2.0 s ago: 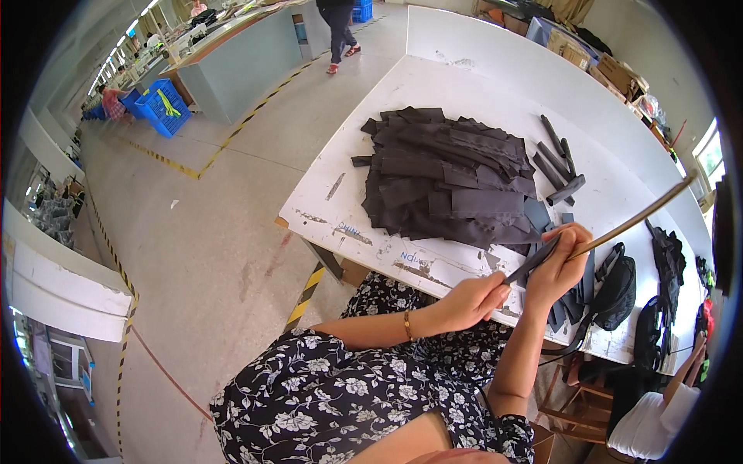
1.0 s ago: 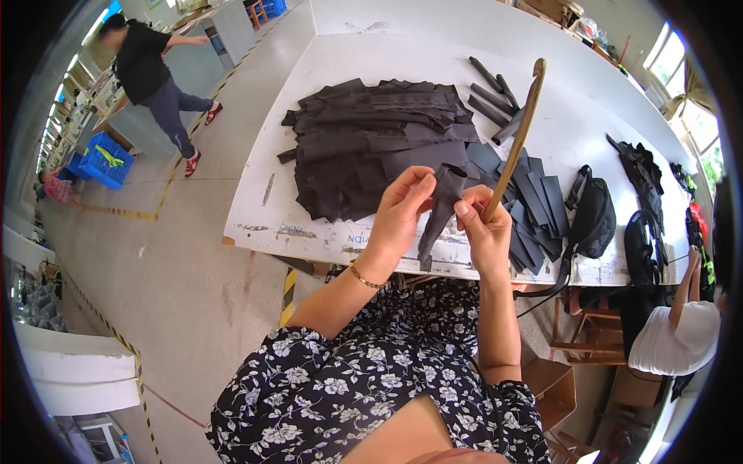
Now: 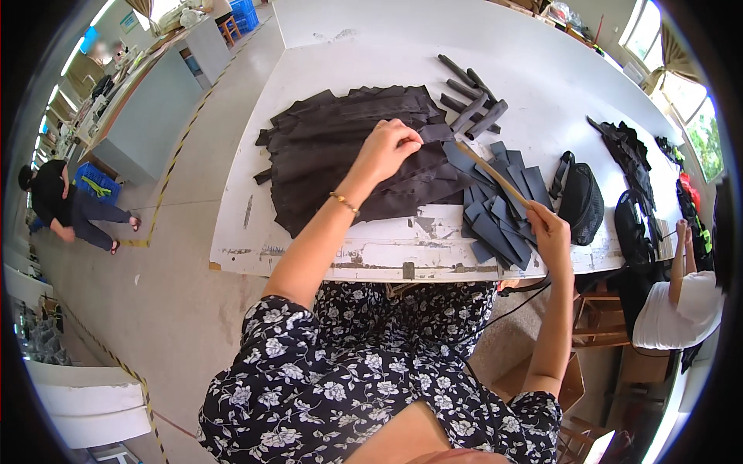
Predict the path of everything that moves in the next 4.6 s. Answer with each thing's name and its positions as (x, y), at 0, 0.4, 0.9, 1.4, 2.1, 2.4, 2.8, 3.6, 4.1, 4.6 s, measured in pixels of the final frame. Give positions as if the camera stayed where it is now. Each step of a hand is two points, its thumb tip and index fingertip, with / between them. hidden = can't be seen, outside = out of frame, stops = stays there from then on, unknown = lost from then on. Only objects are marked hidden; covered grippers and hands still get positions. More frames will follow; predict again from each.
long wooden stick: (497, 177) (469, 191) (410, 165) (347, 143) (392, 253) (416, 233) (478, 171) (497, 142) (509, 123) (486, 147)
black fabric tube: (418, 137) (396, 159) (382, 202) (362, 198) (328, 226) (338, 200) (380, 223) (488, 168) (424, 223) (419, 221)
left hand: (417, 146)/(417, 144) (397, 164)/(397, 163) (437, 206)/(435, 205) (370, 194)/(388, 187) (307, 167)/(328, 172) (302, 157)/(322, 162) (342, 164)/(361, 172) (437, 293)/(432, 309) (425, 191)/(424, 187) (412, 176)/(423, 188)
right hand: (531, 214)/(530, 204) (520, 218)/(517, 208) (479, 218)/(470, 201) (411, 240)/(406, 225) (419, 296)/(419, 301) (445, 281)/(453, 278) (425, 219)/(422, 215) (550, 126)/(539, 119) (440, 196)/(446, 194) (432, 210)/(434, 211)

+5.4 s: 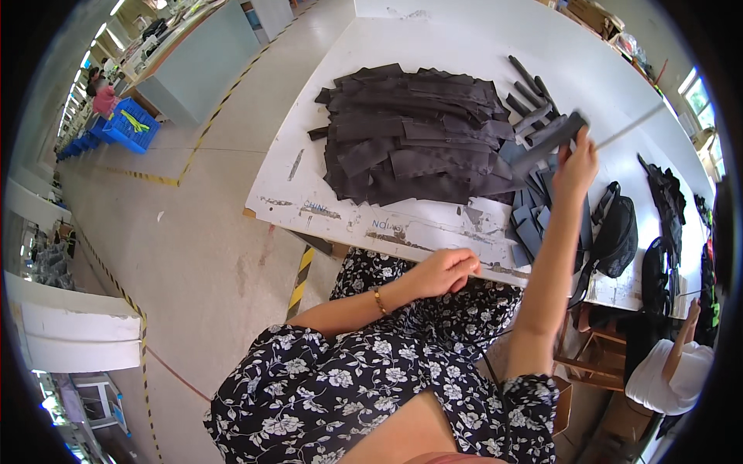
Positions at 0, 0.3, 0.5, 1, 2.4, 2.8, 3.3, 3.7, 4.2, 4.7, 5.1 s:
long wooden stick: (629, 126) (558, 116) (521, 153) (515, 224) (432, 255) (459, 297) (499, 157) (568, 123) (555, 99) (552, 108) (581, 113)
black fabric tube: (549, 144) (529, 88) (529, 88) (529, 88) hidden hidden hidden hidden hidden hidden hidden
black fabric tube: hidden hidden (433, 187) (439, 185) (402, 204) (391, 176) (454, 219) (507, 210) (507, 218) (494, 201) (549, 129)
left hand: (476, 262)/(475, 270) (435, 137)/(434, 129) (445, 176)/(443, 166) (448, 195)/(449, 186) (388, 153)/(401, 170) (326, 116)/(354, 130) (435, 161)/(434, 152) (491, 230)/(485, 233) (475, 204)/(474, 181) (492, 240)/(495, 237) (469, 189)/(473, 182)
right hand: (587, 129)/(574, 132) (568, 143)/(553, 148) (544, 206)/(538, 206) (558, 261)/(560, 250) (448, 292)/(442, 290) (488, 341)/(485, 339) (473, 224)/(478, 226) (535, 193)/(530, 204) (530, 166)/(524, 179) (531, 164)/(520, 179) (576, 160)/(567, 160)

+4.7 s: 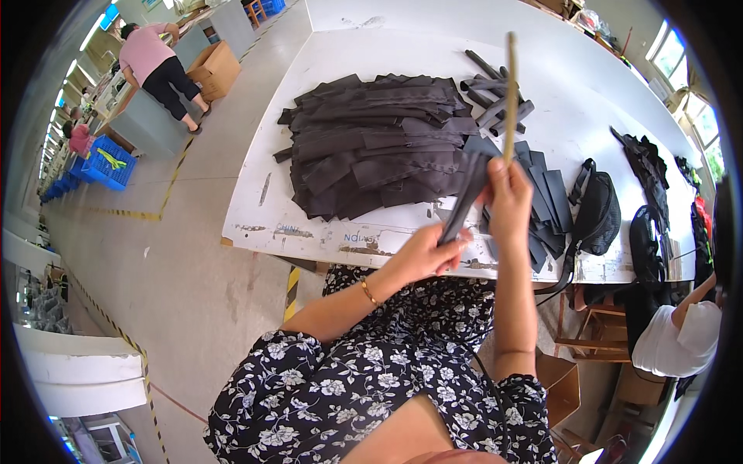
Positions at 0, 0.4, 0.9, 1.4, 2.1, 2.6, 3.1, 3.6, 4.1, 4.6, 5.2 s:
long wooden stick: (512, 99) (545, 99) (492, 216) (443, 199) (423, 264) (419, 259) (451, 181) (580, 152) (562, 96) (482, 128) (459, 146)
black fabric tube: (466, 200) (514, 119) stops
black fabric tube: hidden hidden (421, 185) (455, 216) (388, 212) (367, 194) (403, 227) (471, 217) (483, 217) (433, 225) (425, 249)
left hand: (466, 239)/(469, 235) (437, 191)/(440, 183) (424, 176)/(424, 173) (470, 217)/(459, 176) (391, 172)/(406, 180) (337, 146)/(350, 152) (372, 163)/(390, 169) (464, 220)/(464, 232) (431, 227)/(433, 228) (425, 171)/(430, 174) (422, 187)/(427, 196)
right hand: (497, 158)/(488, 174) (545, 147)/(536, 148) (539, 255)/(541, 241) (472, 244)/(464, 231) (431, 287)/(426, 285) (455, 301)/(462, 307) (432, 235)/(435, 236) (496, 192)/(496, 196) (514, 157)/(503, 164) (452, 198)/(450, 202) (440, 210)/(440, 208)

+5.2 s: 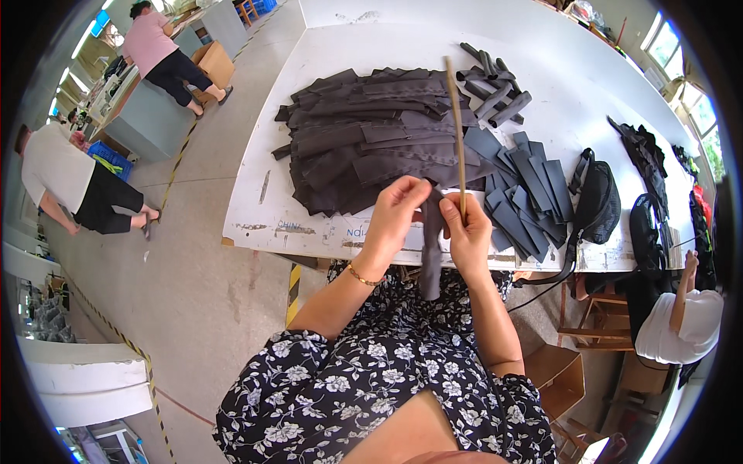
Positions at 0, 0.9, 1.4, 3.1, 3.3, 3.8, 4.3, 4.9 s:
long wooden stick: (459, 137) (563, 94) (518, 207) (435, 258) (443, 259) (420, 278) (405, 192) (481, 146)
black fabric tube: (431, 241) (517, 87) (517, 87) hidden hidden hidden hidden hidden
black fabric tube: hidden hidden (427, 179) (410, 209) (415, 205) (374, 197) (400, 226) (446, 237)
left hand: (423, 180)/(428, 189) (463, 187)/(461, 177) (441, 182)/(443, 176) (404, 167)/(414, 181) (389, 154)/(416, 167) (333, 136)/(352, 149) (357, 147)/(371, 165) (454, 208)/(455, 215)
right hand: (442, 202)/(442, 200) (546, 124)/(541, 128) (564, 238)/(564, 225) (449, 294)/(444, 294) (458, 301)/(453, 302) (450, 326)/(445, 334) (425, 266)/(427, 267) (465, 219)/(465, 218)

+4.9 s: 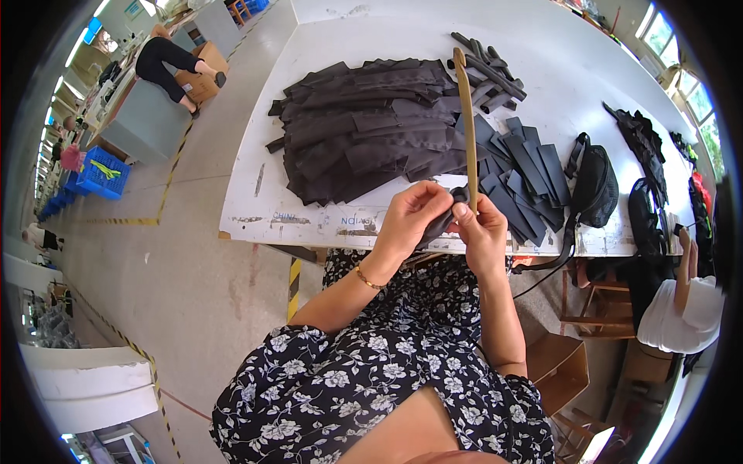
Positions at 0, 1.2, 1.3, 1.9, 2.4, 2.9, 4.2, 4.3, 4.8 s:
long wooden stick: (469, 130) (463, 133) (498, 119) (533, 76) (456, 151) (480, 207) (420, 250) (424, 254) (410, 248)
black fabric tube: (439, 223) (433, 222) (450, 212) (497, 70) hidden hidden hidden hidden hidden
black fabric tube: hidden hidden hidden (375, 172) (375, 199) (391, 196) (393, 211) (396, 213) (379, 203)
left hand: (444, 192)/(446, 199) (434, 178)/(441, 194) (461, 226)/(458, 232) (406, 157)/(402, 149) (368, 207)/(363, 194) (404, 188)/(402, 184) (387, 170)/(400, 176) (393, 170)/(406, 176) (373, 159)/(387, 157)
right hand: (456, 203)/(457, 202) (453, 204)/(458, 209) (472, 189)/(474, 198) (531, 121)/(526, 121) (484, 206)/(479, 205) (527, 246)/(523, 236) (430, 280)/(429, 277) (435, 285)/(434, 284) (422, 278)/(421, 281)

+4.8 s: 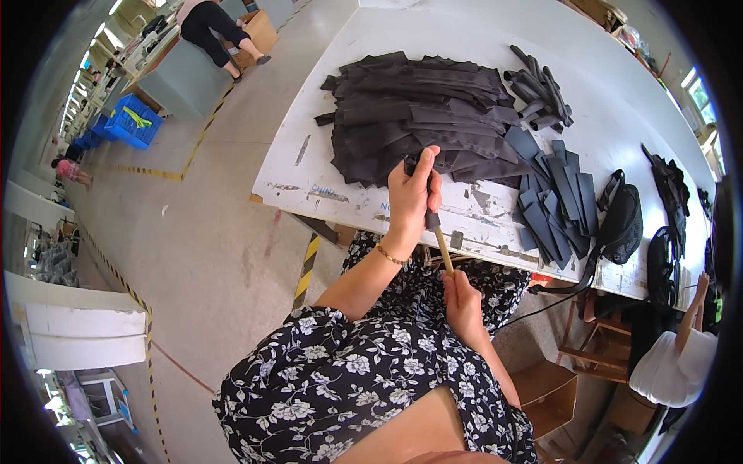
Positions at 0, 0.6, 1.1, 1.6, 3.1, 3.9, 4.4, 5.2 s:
long wooden stick: (442, 246) (481, 223) (480, 132) (559, 94) (540, 121) (630, 86) (575, 87) (509, 62)
black fabric tube: (425, 195) (419, 185) (485, 205) (525, 193) (486, 205) (564, 122) (542, 124) hidden
left hand: (428, 151)/(440, 152) (361, 115)/(390, 123) (491, 212)/(489, 215) (459, 241)/(460, 257) (486, 175)/(478, 192) (491, 211)/(490, 218) (492, 197)/(490, 204) (501, 121)/(498, 116)
right hand: (449, 277)/(447, 280) (478, 284)/(483, 279) (491, 204)/(494, 207) (547, 169)/(548, 189) (512, 195)/(510, 193) (606, 112)/(602, 112) (563, 115)/(572, 120) (526, 126)/(535, 120)

